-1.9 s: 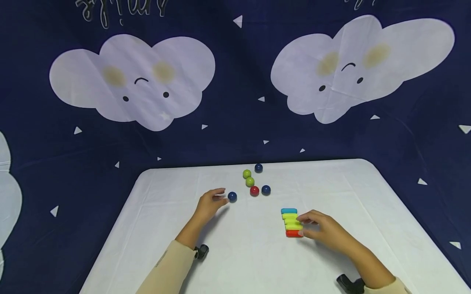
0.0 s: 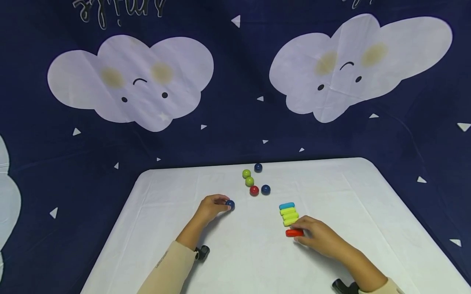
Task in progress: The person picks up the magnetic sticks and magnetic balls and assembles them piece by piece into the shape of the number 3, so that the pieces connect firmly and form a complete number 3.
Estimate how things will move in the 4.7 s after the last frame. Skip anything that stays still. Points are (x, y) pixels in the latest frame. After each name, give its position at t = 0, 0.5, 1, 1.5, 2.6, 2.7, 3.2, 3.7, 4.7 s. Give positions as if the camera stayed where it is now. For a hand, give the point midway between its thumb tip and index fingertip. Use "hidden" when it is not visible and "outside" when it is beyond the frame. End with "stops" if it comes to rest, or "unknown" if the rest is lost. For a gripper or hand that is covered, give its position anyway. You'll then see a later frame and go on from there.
dark blue magnetic ball: (230, 205) (230, 216) (231, 224) (234, 232) (243, 234) (244, 234) (247, 234) stops
red magnetic stick: (294, 233) (294, 232) (294, 233) (294, 233) (284, 234) (283, 234) (275, 234) (269, 235) (264, 236)
yellow magnetic stick: (291, 222) (289, 216) (285, 209) stops
yellow magnetic stick: (291, 216) (288, 211) (285, 204) stops
yellow magnetic stick: (288, 212) (285, 206) (282, 200) stops
light blue magnetic stick: (286, 206) (284, 201) (282, 195) stops
left hand: (230, 205) (231, 215) (233, 224) (235, 233) (244, 235) (245, 235) (248, 236) (251, 237) (252, 238)
right hand: (293, 234) (291, 229) (289, 225) (291, 231) (284, 235) (282, 235) (274, 235) (267, 236) (263, 238)

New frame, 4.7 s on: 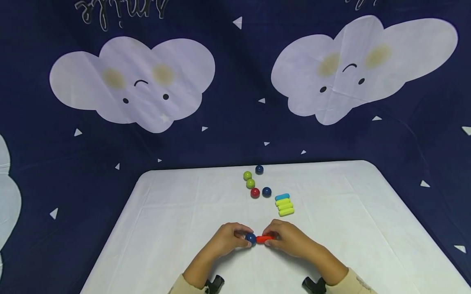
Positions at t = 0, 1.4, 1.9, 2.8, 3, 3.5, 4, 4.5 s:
dark blue magnetic ball: (266, 192) (266, 192) (266, 192) (267, 192) (267, 192) (266, 192) (265, 196) (267, 205)
right hand: (264, 241) (272, 203) (271, 195) (268, 190) (267, 191) (267, 190) (266, 195) (267, 204)

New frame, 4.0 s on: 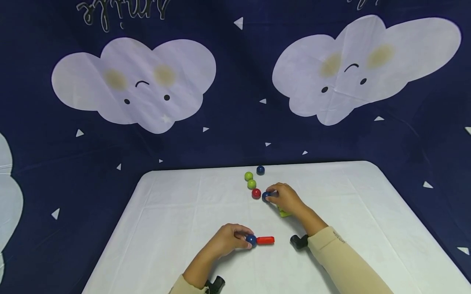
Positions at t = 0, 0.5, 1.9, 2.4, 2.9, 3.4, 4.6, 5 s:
dark blue magnetic ball: (266, 197) (268, 206) (278, 232) (279, 236) (280, 239) stops
right hand: (267, 196) (268, 204) (278, 231) (280, 236) (279, 238) (280, 240) (290, 221) (294, 214)

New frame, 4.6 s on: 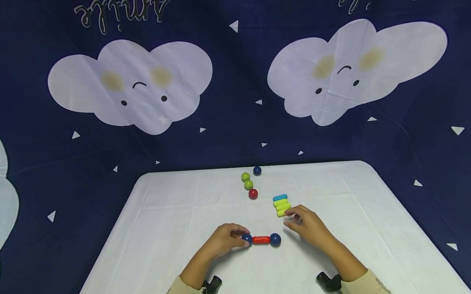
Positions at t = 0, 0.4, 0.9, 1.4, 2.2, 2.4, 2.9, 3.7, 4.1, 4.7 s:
yellow magnetic stick: (283, 212) (283, 212) (284, 212) (282, 214) (280, 219) (279, 220) (279, 225) (275, 225) stops
right hand: (285, 219) (290, 213) (289, 212) (287, 214) (284, 217) (283, 217) (281, 218) (275, 220) (275, 223) (275, 228)

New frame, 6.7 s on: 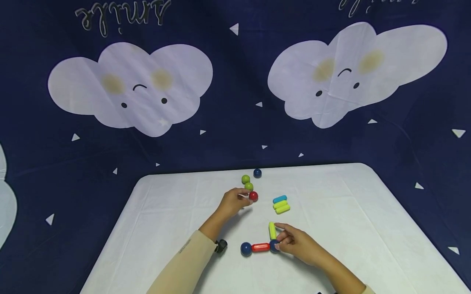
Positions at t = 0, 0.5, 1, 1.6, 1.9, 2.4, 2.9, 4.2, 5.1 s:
red magnetic ball: (253, 196) (254, 196) (254, 199) (256, 205) (258, 209) (264, 215) (268, 219) stops
left hand: (252, 198) (256, 197) (257, 199) (258, 204) (261, 209) (266, 215) (270, 218) (258, 237) (251, 252)

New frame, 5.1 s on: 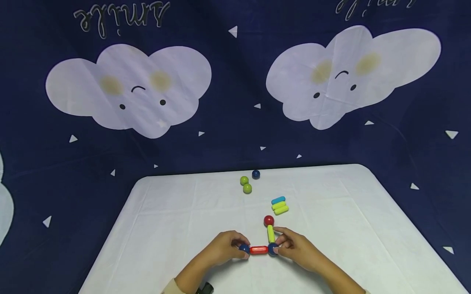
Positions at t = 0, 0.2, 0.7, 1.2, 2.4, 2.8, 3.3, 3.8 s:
yellow magnetic stick: (281, 210) (281, 210) (281, 210) (281, 210) (272, 205) (268, 203) stops
yellow magnetic stick: (279, 205) (279, 205) (279, 205) (279, 205) (272, 200) (268, 198) stops
light blue magnetic stick: (278, 200) (278, 200) (278, 200) (278, 200) (270, 196) stops
right hand: (273, 239) (275, 237) (284, 218) (286, 208) (276, 200) (273, 199) (273, 204) (273, 207)

